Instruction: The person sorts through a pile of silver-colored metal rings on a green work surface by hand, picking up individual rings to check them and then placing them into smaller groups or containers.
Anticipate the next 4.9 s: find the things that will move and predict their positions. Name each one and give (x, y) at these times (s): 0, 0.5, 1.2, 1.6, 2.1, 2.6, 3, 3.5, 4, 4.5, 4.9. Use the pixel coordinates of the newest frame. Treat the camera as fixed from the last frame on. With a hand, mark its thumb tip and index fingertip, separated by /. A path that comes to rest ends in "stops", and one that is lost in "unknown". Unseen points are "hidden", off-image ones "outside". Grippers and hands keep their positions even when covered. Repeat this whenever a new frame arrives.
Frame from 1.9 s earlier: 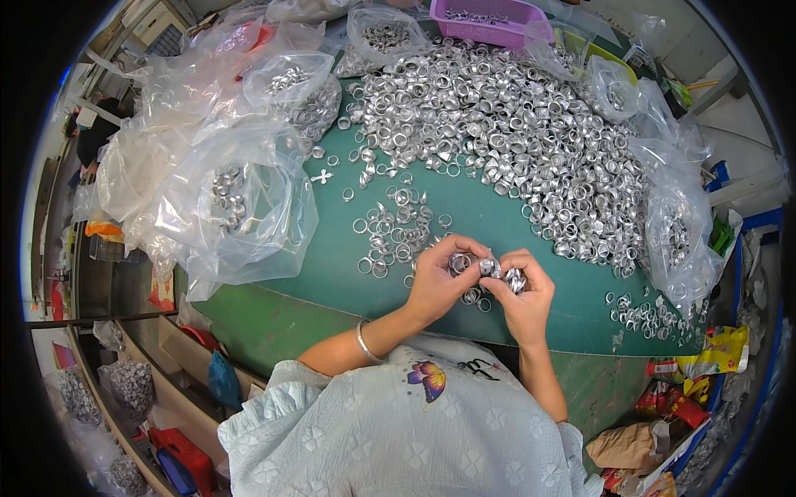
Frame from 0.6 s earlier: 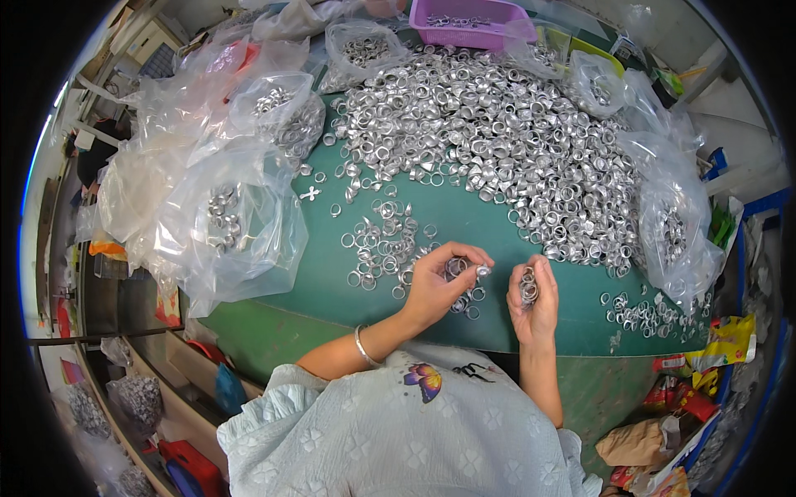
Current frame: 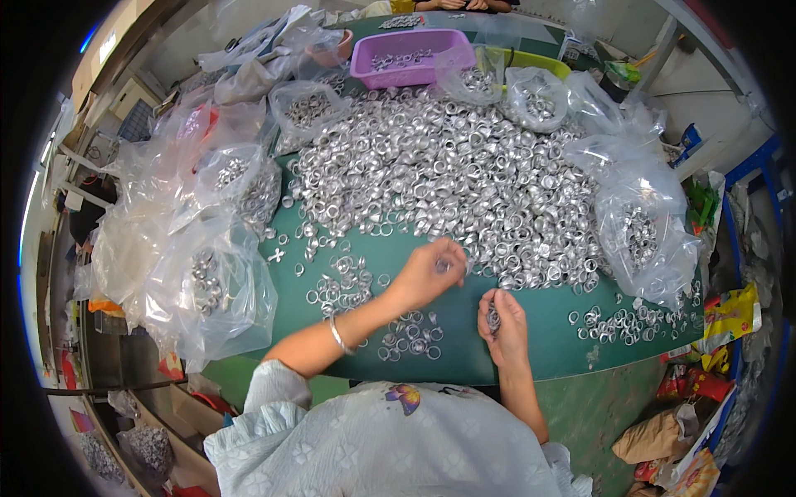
handful of silver rings: (494, 319) (494, 322) (445, 300) (430, 317) (428, 335) (420, 325) (441, 295) (383, 280) (416, 293) (423, 323) (425, 326)
handful of silver rings: (443, 265) hidden hidden (372, 312) (375, 328) (357, 319) (343, 313) (328, 305) (353, 318) (374, 338) (374, 342)
silver ring: (466, 265) (528, 97) hidden hidden hidden hidden hidden hidden hidden hidden hidden
silver ring: hidden hidden hidden hidden hidden hidden (364, 261) (339, 279) (364, 296) (387, 318) (388, 323)
silver ring: hidden hidden hidden hidden hidden hidden hidden (368, 275) (395, 281) (404, 316) (403, 318)
left hand: (465, 265)/(464, 261) (538, 103)/(536, 98) (387, 287)/(382, 276) (394, 313)/(399, 311) (398, 330)/(399, 330) (388, 322)/(398, 323) (360, 265)/(355, 260) (337, 275)/(350, 274) (363, 298)/(375, 300) (386, 318)/(397, 326) (388, 321)/(395, 332)
right hand: (501, 292)/(488, 298) (500, 294)/(487, 300) (432, 302)/(427, 293) (410, 323)/(402, 300) (407, 336)/(399, 313) (400, 328)/(397, 313) (447, 268)/(435, 279) (373, 281)/(377, 275) (400, 291)/(400, 289) (405, 326)/(404, 321) (406, 329)/(405, 324)

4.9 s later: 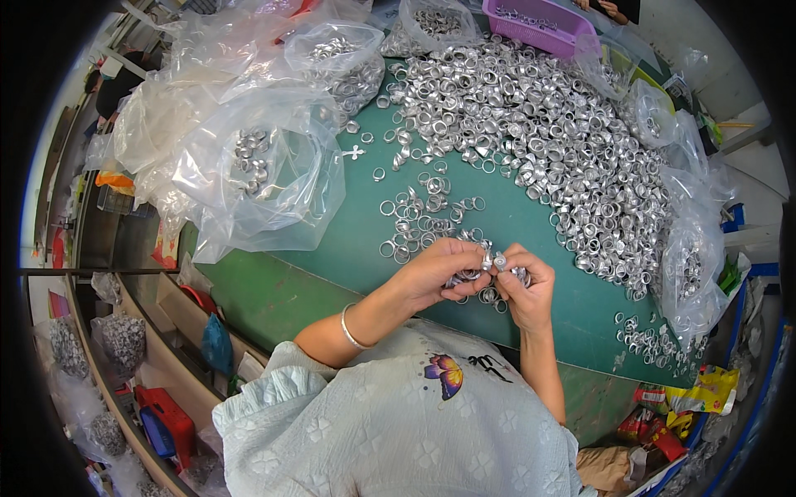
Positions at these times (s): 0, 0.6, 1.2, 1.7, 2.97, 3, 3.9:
handful of silver rings: (520, 276) (520, 275) (517, 279) (515, 282) (543, 279) stops
handful of silver rings: (463, 277) (467, 281) (466, 286) (469, 285) (473, 257) (473, 255) (479, 201)
silver ring: (486, 261) (489, 263) (488, 264) (492, 262) (489, 241) (489, 240) (504, 192)
silver ring: (500, 261) (505, 259) (502, 264) (506, 259) (542, 249) stops
left hand: (488, 259)/(489, 273) (489, 262)/(493, 279) (488, 262)/(487, 288) (492, 264)/(489, 286) (491, 240)/(497, 251) (491, 239)/(498, 249) (501, 188)/(503, 201)
right hand: (498, 273)/(499, 268) (505, 274)/(506, 266) (507, 278)/(504, 271) (512, 275)/(505, 268) (547, 261)/(540, 251) stops

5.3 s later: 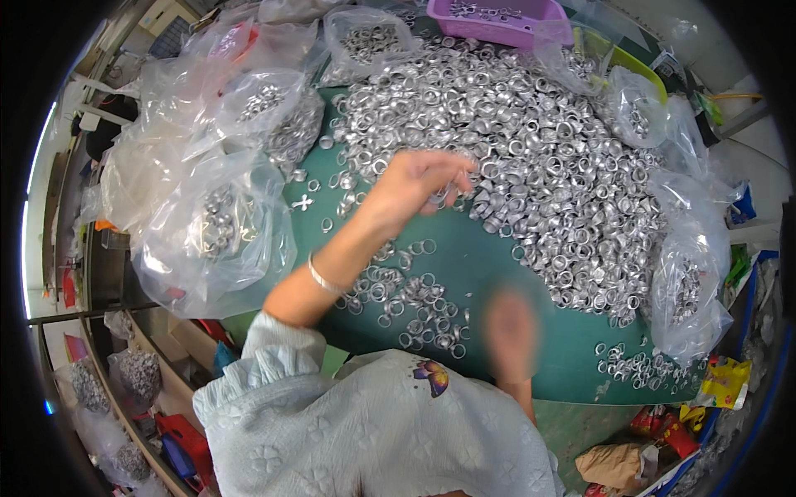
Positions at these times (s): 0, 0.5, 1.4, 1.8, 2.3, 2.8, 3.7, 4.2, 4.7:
handful of silver rings: hidden hidden (469, 273) (463, 264) (484, 297) (476, 321) (465, 336) (481, 328) (459, 330)
handful of silver rings: (440, 195) (425, 324) (390, 309) (400, 280) (413, 245) (410, 322) (413, 345) (411, 335) (409, 326)
thin silver ring: (429, 246) (429, 246) (429, 246) (429, 246) (442, 246) (447, 301) (452, 330) hidden hidden
left hand: (458, 170)/(472, 169) (454, 332)/(460, 305) (399, 286)/(413, 293) (413, 257)/(409, 242) (437, 256)/(435, 240) (429, 299)/(453, 296) (439, 327)/(445, 341) (408, 245)/(408, 235) (433, 307)/(443, 313)
right hand: (494, 310)/(494, 303) (461, 320)/(461, 314) (444, 272)/(451, 254) (440, 270)/(444, 250) (460, 304)/(471, 277) (459, 330)/(469, 299) (444, 337)/(445, 317) (497, 304)/(480, 300) (436, 324)/(439, 289)

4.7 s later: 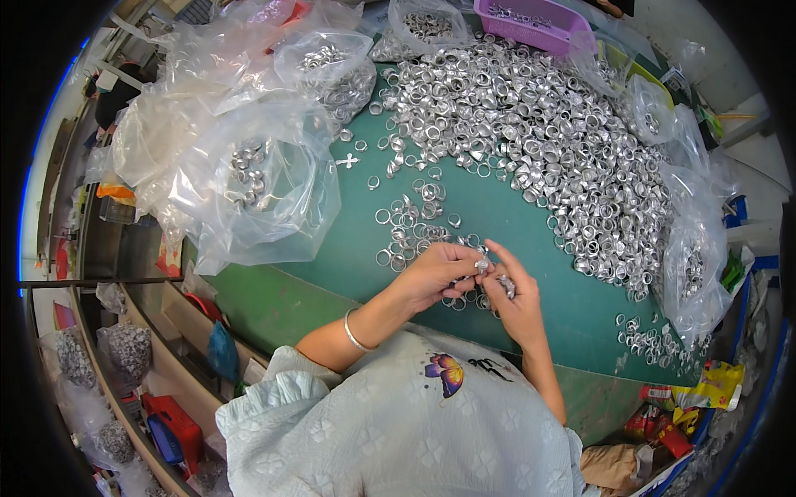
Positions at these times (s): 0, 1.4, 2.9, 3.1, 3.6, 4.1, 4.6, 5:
handful of silver rings: (506, 286) (532, 288) (515, 278) (531, 303) (522, 320) (527, 305) (542, 323) (564, 320)
handful of silver rings: (458, 281) hidden hidden (462, 287) (479, 295) (464, 291) (491, 302) (482, 312)
left hand: (484, 261)/(491, 269) (452, 227)/(447, 222) (478, 283)/(482, 281) (491, 295)/(497, 272) (503, 300)/(513, 287) (489, 295)/(489, 297) (515, 318)/(517, 311) (498, 332)/(500, 326)
right hand: (485, 280)/(489, 245) (543, 252)/(528, 272) (508, 269)/(519, 268) (537, 273)/(528, 287) (535, 285)/(518, 295) (520, 295)/(524, 290) (522, 306)/(531, 294) (547, 304)/(540, 303)

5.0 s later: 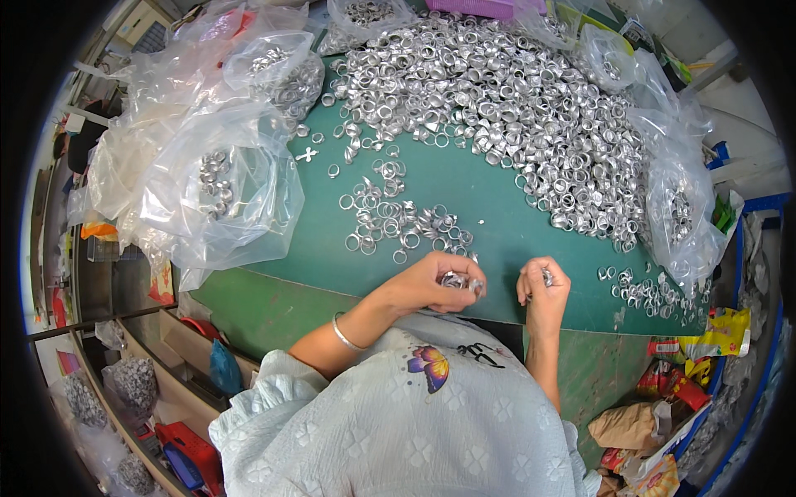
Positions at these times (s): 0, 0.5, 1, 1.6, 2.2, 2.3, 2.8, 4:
handful of silver rings: (547, 278) (507, 292) (523, 281) (525, 283) (513, 288) (516, 288) (518, 283) (508, 287)
handful of silver rings: (456, 281) (451, 278) (452, 265) (453, 249) (458, 265) stops
left hand: (477, 299)/(478, 293) (478, 292)/(478, 292) (465, 267)/(469, 254) (479, 256)/(484, 258) (485, 269)/(493, 263) (486, 272)/(495, 259) (486, 275)/(492, 265) (489, 286)/(493, 271)
right hand: (526, 264)/(519, 265) (482, 292)/(479, 276) (504, 270)/(502, 265) (505, 272)/(504, 262) (492, 281)/(493, 267) (495, 280)/(493, 270) (495, 277)/(499, 260) (490, 282)/(494, 251)

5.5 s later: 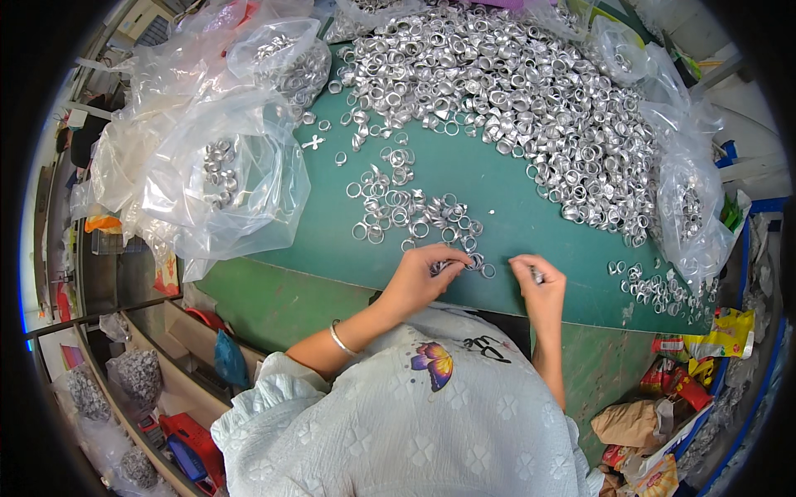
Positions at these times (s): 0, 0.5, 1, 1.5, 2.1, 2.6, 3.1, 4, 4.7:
handful of silver rings: (537, 276) (511, 278) (524, 266) (524, 276) (523, 279) (506, 277) (523, 281) (501, 277) (484, 288)
handful of silver rings: (440, 267) (446, 254) (451, 241) (474, 267) (468, 272) (444, 259) (464, 270) (426, 252) (433, 266)
left hand: (464, 268)/(467, 263) (479, 268)/(480, 249) (474, 240)/(475, 230) (503, 278)/(508, 249) (499, 281)/(505, 254) (451, 233)/(466, 243) (490, 286)/(499, 252) (455, 246)/(463, 245) (438, 237)/(455, 254)
right hand: (514, 267)/(517, 256) (497, 271)/(504, 264) (506, 249)/(502, 249) (506, 268)/(505, 265) (510, 267)/(502, 269) (493, 264)/(502, 254) (496, 274)/(494, 271) (475, 272)/(484, 252) (468, 282)/(477, 260)

